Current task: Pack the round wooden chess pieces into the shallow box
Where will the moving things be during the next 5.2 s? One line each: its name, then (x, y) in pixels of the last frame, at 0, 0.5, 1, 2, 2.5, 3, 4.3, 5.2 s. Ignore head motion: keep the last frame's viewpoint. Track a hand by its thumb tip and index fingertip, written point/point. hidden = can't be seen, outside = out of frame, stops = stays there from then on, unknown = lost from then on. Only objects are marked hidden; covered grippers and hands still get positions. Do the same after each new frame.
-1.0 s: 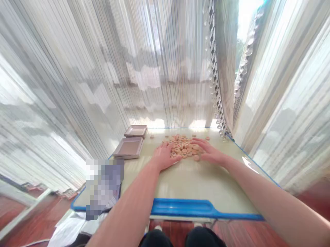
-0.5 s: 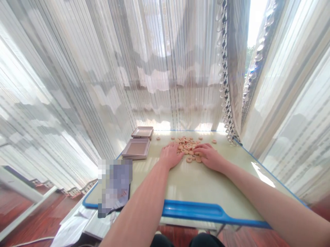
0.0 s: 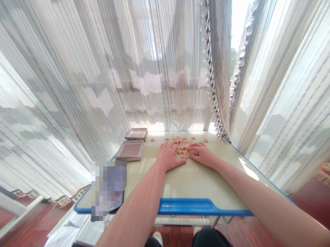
left hand: (186, 161)/(178, 145) (184, 153)/(177, 141) (179, 158)/(167, 142) (165, 145)/(164, 142) (162, 144)/(163, 142) (163, 144)/(163, 142) (161, 140)/(161, 139) (143, 131)/(146, 133)
right hand: (191, 156)/(187, 151) (187, 152)/(185, 144) (192, 158)/(190, 144) (192, 150)/(192, 149) (195, 148)/(193, 146) (193, 149)/(189, 145) (192, 148)/(188, 143) (183, 136)/(179, 135)

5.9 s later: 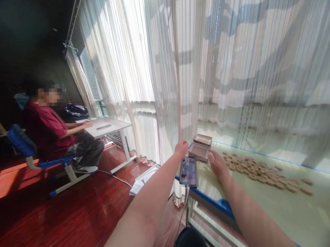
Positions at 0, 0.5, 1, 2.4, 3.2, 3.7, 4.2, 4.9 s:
shallow square box: (199, 151) (200, 150) (198, 149) (270, 190) stops
pile of round wooden chess pieces: (255, 170) (255, 170) (255, 170) (255, 170) (255, 170) (255, 164) (256, 164) (252, 163)
left hand: (187, 144)/(188, 144) (193, 150)/(192, 152) (190, 148)/(189, 151) (244, 164)/(243, 162) (258, 174)/(250, 173) (246, 159)/(242, 162) (244, 162)/(249, 165) (233, 155)/(239, 157)
right hand: (208, 155)/(206, 151) (203, 158)/(201, 156) (205, 158)/(201, 156) unknown

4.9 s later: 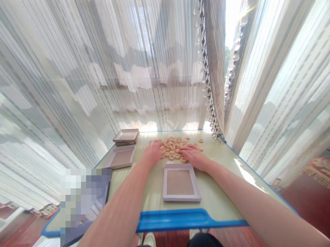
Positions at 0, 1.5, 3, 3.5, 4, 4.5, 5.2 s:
pile of round wooden chess pieces: (173, 148) (175, 149) (172, 149) (173, 148) (176, 149) (178, 148) (180, 150)
left hand: (157, 148)/(163, 147) (158, 151)/(160, 154) (152, 147)/(157, 141) (160, 148)/(163, 146) (171, 149)/(172, 147) (175, 147)/(173, 147) (168, 148)/(167, 150)
right hand: (183, 150)/(178, 154) (192, 154)/(191, 155) (190, 150)/(186, 148) (183, 153)/(179, 148) (183, 151)/(179, 149) (183, 151)/(178, 150) (208, 136)/(201, 139)

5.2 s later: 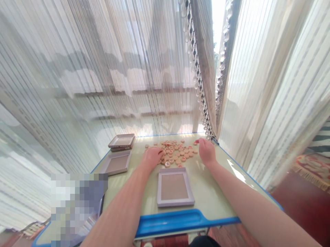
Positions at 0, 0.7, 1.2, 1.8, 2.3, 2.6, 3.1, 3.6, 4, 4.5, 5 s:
shallow square box: (174, 187) (174, 187) (174, 187) (174, 187) (174, 187) (174, 187) (175, 188) (184, 186) stops
left hand: (163, 152)/(162, 154) (174, 150)/(174, 158) (173, 155)/(170, 164) (171, 151)/(169, 159) (166, 151)/(164, 156) (170, 154)/(168, 160) (165, 171)/(166, 171) (174, 168)/(172, 170) (168, 165)/(168, 165) (165, 153)/(167, 154) (164, 155)/(165, 158)
right hand: (201, 139)/(195, 142) (176, 159)/(174, 154) (200, 141)/(202, 141) (177, 153)/(178, 151) (184, 145)/(183, 145) (187, 145)/(184, 145) (184, 147)/(181, 147) (184, 149)/(183, 148) (184, 149)/(183, 148) (184, 148)/(183, 147) (185, 146)/(183, 144)

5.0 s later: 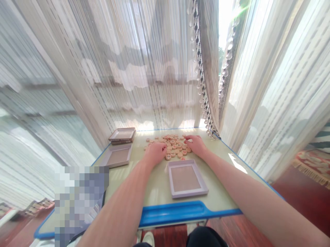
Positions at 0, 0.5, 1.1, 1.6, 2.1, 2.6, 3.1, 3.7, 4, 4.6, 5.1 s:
round wooden chess piece: (186, 141) (175, 167) (174, 164) (173, 163) (173, 163) (171, 164) (168, 163) stops
round wooden chess piece: hidden hidden hidden hidden hidden hidden hidden hidden hidden (196, 144) (179, 152)
left hand: (165, 149)/(165, 153) (165, 157)/(165, 160) (167, 160)/(164, 163) (171, 159)/(168, 161) (170, 159)/(169, 161) (169, 160)/(168, 162) (168, 159)/(167, 161) (166, 158)/(165, 161) (165, 156)/(163, 159) (163, 149)/(164, 150) (163, 147)/(165, 146)
right hand: (187, 141)/(184, 138) (177, 168)/(173, 169) (176, 164)/(174, 163) (173, 164)/(171, 163) (176, 159)/(175, 159) (175, 163)/(173, 163) (207, 140)/(204, 140) (197, 142)/(194, 143) unknown

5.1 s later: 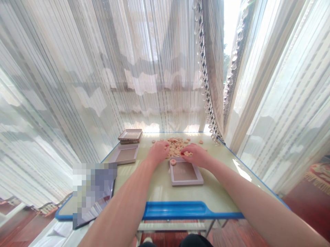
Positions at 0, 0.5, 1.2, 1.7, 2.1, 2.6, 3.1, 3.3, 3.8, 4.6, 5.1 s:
round wooden chess piece: (183, 154) (178, 169) (174, 168) stops
left hand: (168, 148)/(170, 148) (169, 149)/(170, 154) (170, 147)/(168, 155) (170, 144)/(168, 152) (170, 146)/(168, 154) (172, 151)/(174, 153) (169, 153)/(173, 155) (169, 154)/(173, 153) (170, 150)/(171, 150) stops
right hand: (184, 156)/(182, 155) (179, 171)/(177, 172) (177, 169)/(174, 168) (175, 171)/(175, 169) (175, 170)/(174, 169) (181, 154)/(178, 155) (184, 154)/(180, 154) (183, 154)/(180, 154) (183, 154)/(179, 151) (178, 153)/(177, 151) (177, 154)/(177, 155)

